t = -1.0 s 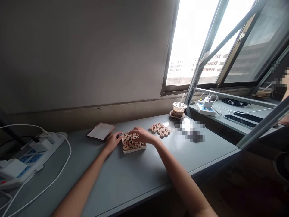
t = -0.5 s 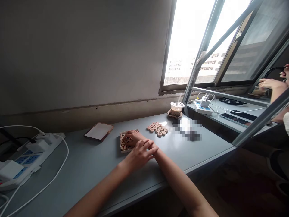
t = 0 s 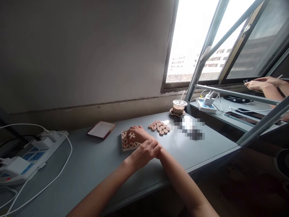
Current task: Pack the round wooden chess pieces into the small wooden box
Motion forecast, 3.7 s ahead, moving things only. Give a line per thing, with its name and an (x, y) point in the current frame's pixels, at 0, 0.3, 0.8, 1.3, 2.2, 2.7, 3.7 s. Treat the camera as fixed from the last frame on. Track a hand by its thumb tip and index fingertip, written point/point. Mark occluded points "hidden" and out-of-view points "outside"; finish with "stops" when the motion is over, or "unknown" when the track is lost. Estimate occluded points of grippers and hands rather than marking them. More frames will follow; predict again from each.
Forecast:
round wooden chess piece: (144, 133) (151, 131) (153, 132) stops
left hand: (155, 150)/(161, 149) (177, 158)/(177, 156) (178, 165)/(178, 161) (172, 174)/(176, 169) (162, 167)/(163, 152) (166, 187)/(174, 165) (184, 197)/(186, 183)

